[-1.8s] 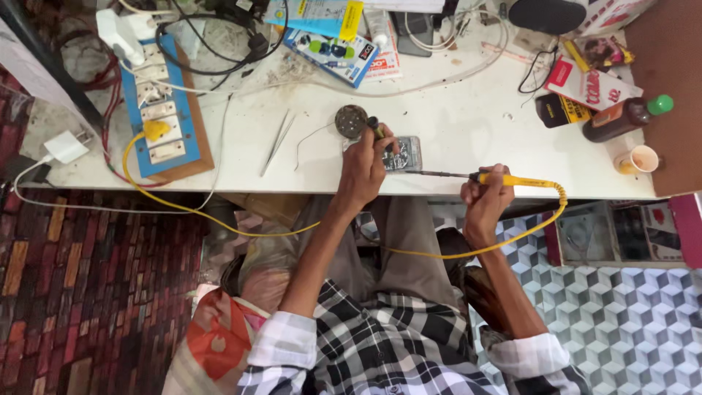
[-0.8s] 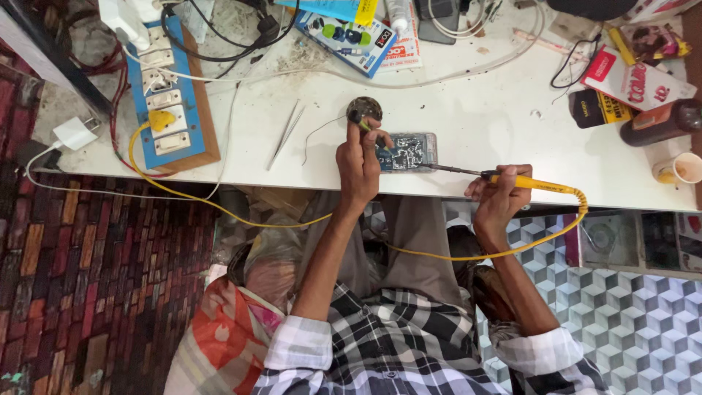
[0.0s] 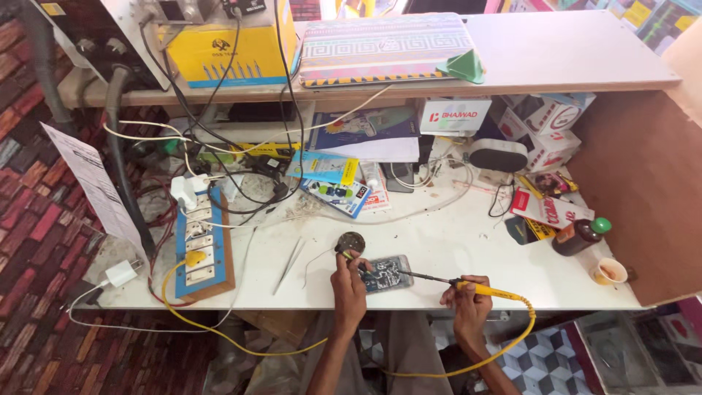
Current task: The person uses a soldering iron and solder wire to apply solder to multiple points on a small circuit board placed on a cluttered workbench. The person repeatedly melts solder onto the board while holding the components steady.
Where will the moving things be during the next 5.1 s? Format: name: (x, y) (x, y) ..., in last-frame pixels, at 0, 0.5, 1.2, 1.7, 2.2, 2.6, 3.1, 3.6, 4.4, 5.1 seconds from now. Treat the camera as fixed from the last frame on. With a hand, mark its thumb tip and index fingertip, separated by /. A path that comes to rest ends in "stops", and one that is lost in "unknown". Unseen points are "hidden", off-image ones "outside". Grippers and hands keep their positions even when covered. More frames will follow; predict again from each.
yellow soldering iron: (469, 286) (467, 287) (461, 280) (460, 262) (452, 281) (455, 277) (454, 278) (459, 267) (442, 267) (441, 267)
small black and green screwdriver: (349, 258) (362, 250) (363, 250) (358, 228) (356, 245) (357, 239) (352, 247) (332, 264) (345, 252) (338, 253)
left hand: (354, 260)/(358, 256) (363, 256)/(369, 253) (368, 250)/(370, 251) (362, 233)/(365, 232) (361, 250)/(364, 249) (360, 244)/(363, 243) (354, 248)/(359, 250) (337, 266)/(340, 263) (347, 265)/(350, 252) (340, 252)/(349, 252)
right hand: (470, 283)/(463, 279) (470, 287)/(463, 282) (462, 267)/(458, 273) (463, 253)/(461, 261) (453, 273)/(452, 280) (456, 268)/(453, 275) (457, 270)/(453, 275) (463, 255)/(459, 265) (443, 258)/(443, 266) (442, 257)/(441, 268)

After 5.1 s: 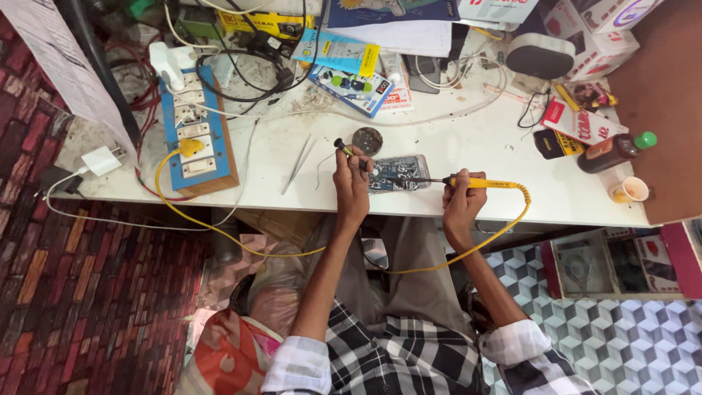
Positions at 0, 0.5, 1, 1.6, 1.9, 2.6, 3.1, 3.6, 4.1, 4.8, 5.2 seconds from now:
small black and green screwdriver: (350, 154) (365, 158) (364, 155) (362, 156) (365, 155) (364, 156) (365, 156) (364, 158) (361, 160) (352, 161) (352, 162)
left hand: (354, 153)/(362, 154) (368, 159)/(372, 157) (365, 167)/(367, 146) (362, 165)/(366, 149) (364, 164)/(369, 152) (367, 166)/(371, 153) (367, 164)/(371, 154) (364, 169)/(369, 154) (361, 168)/(368, 156) (353, 168)/(358, 157) (353, 169)/(360, 160)

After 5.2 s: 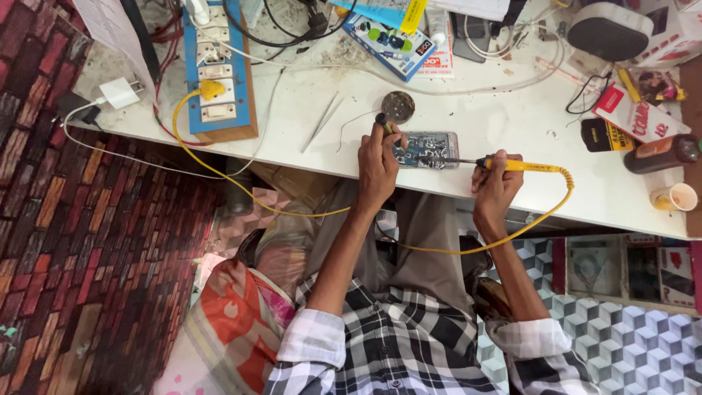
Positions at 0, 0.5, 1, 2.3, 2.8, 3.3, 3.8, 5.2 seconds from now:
yellow soldering iron: (496, 163) (496, 164) (495, 159) (507, 181) (510, 178) (512, 178) (513, 177) (504, 177)
small black and green screwdriver: (388, 129) (391, 129) (388, 132) (384, 140) (375, 135) (410, 128) stops
left hand: (388, 136)/(398, 128) (391, 136)/(399, 127) (390, 136)/(397, 130) (389, 139)/(392, 140) (381, 132)/(387, 135) (416, 128)/(420, 128) (416, 134)/(420, 133) (412, 138)/(420, 130)
right hand: (503, 152)/(495, 163) (504, 153)/(495, 163) (503, 146)/(493, 163) (517, 170)/(509, 176) (518, 169)/(512, 174) (518, 169)/(513, 173) (522, 168)/(513, 174) (508, 164)/(505, 177)

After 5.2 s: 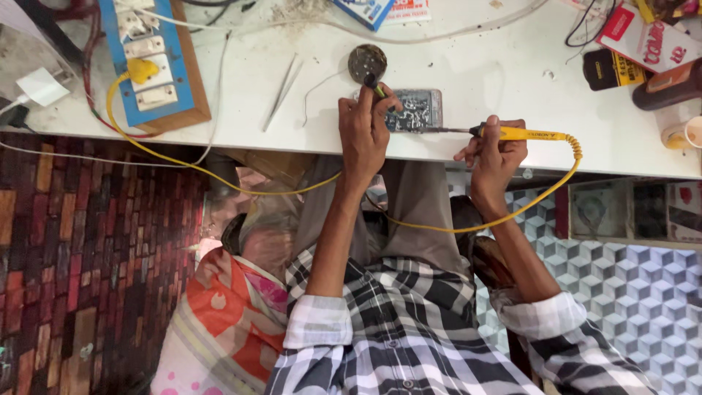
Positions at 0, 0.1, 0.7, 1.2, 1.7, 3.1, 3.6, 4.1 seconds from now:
yellow soldering iron: (491, 133) (491, 133) (494, 143) (494, 139) (495, 137) (495, 135) (494, 148) (496, 124)
small black and green screwdriver: (381, 92) (379, 92) (377, 92) (377, 90) (375, 89) (383, 80) (382, 92) (377, 107)
left hand: (382, 100)/(390, 89) (380, 99)/(390, 91) (380, 98)/(387, 87) (382, 97)/(386, 82) (382, 95)/(387, 88) (389, 88)/(395, 91) (388, 95)/(394, 93) (381, 104)/(388, 103)
right hand: (495, 118)/(492, 133) (498, 119)/(494, 134) (498, 128)/(496, 145) (499, 124)/(496, 138) (503, 122)/(494, 139) (503, 123)/(496, 135) (495, 136)/(487, 146) (492, 106)/(484, 123)

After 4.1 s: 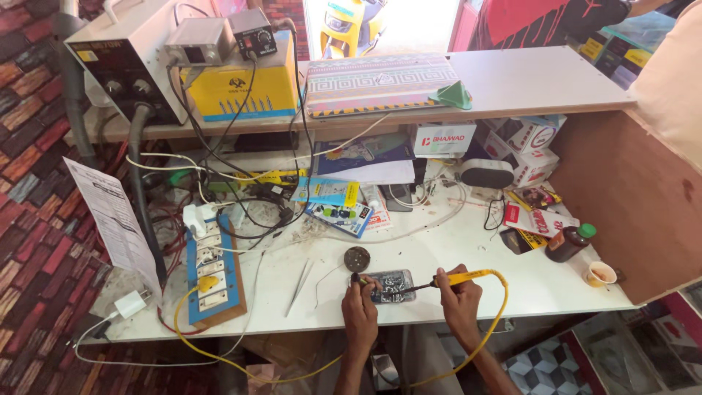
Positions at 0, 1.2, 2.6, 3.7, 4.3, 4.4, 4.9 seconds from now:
yellow soldering iron: (448, 280) (435, 270) (433, 268) (423, 256) (443, 259) (443, 260) (432, 266)
small black and green screwdriver: (364, 284) (359, 278) (363, 309) (375, 296) (368, 294) (367, 297) (352, 285)
left hand: (366, 281)/(371, 280) (368, 280)/(371, 280) (364, 308)/(371, 299) (375, 293)/(380, 288) (365, 292)/(372, 279) (364, 293)/(371, 283) (356, 283)/(360, 278)
right hand: (439, 268)/(441, 281) (425, 261)/(432, 273) (424, 257)/(432, 271) (410, 251)/(421, 258) (437, 250)/(440, 260) (437, 251)/(441, 263) (423, 264)/(424, 263)

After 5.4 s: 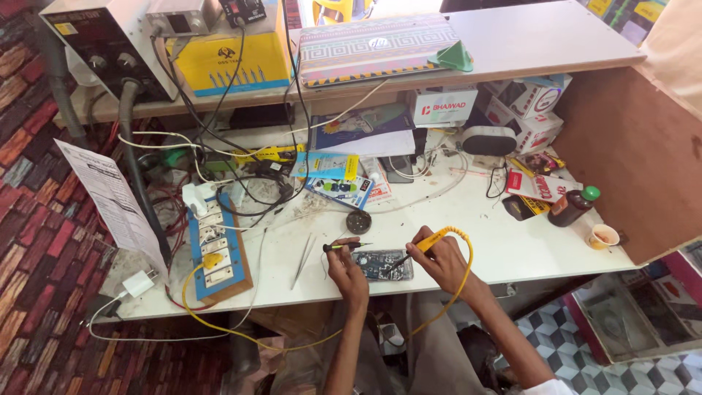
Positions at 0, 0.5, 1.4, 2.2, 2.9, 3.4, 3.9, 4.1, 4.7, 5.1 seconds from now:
yellow soldering iron: (421, 247) (432, 244) (465, 253) (456, 254) (453, 255) (455, 263) (452, 262) (452, 264) (452, 263) (459, 255)
small black and green screwdriver: (341, 247) (346, 246) (353, 251) (354, 246) (359, 245) (358, 249) stops
left hand: (344, 247)/(350, 241) (349, 247)/(354, 246) (353, 248)/(343, 232) (354, 244)/(354, 239) (359, 241)/(358, 237) (359, 243)/(356, 239) stops
right hand: (409, 247)/(416, 250) (423, 249)/(425, 245) (468, 249)/(461, 251) (452, 250)/(451, 251) (449, 251)/(448, 255) (448, 258)/(445, 258) (446, 259)/(444, 258) (446, 260)/(443, 259) (446, 260)/(444, 259) (459, 255)/(453, 252)

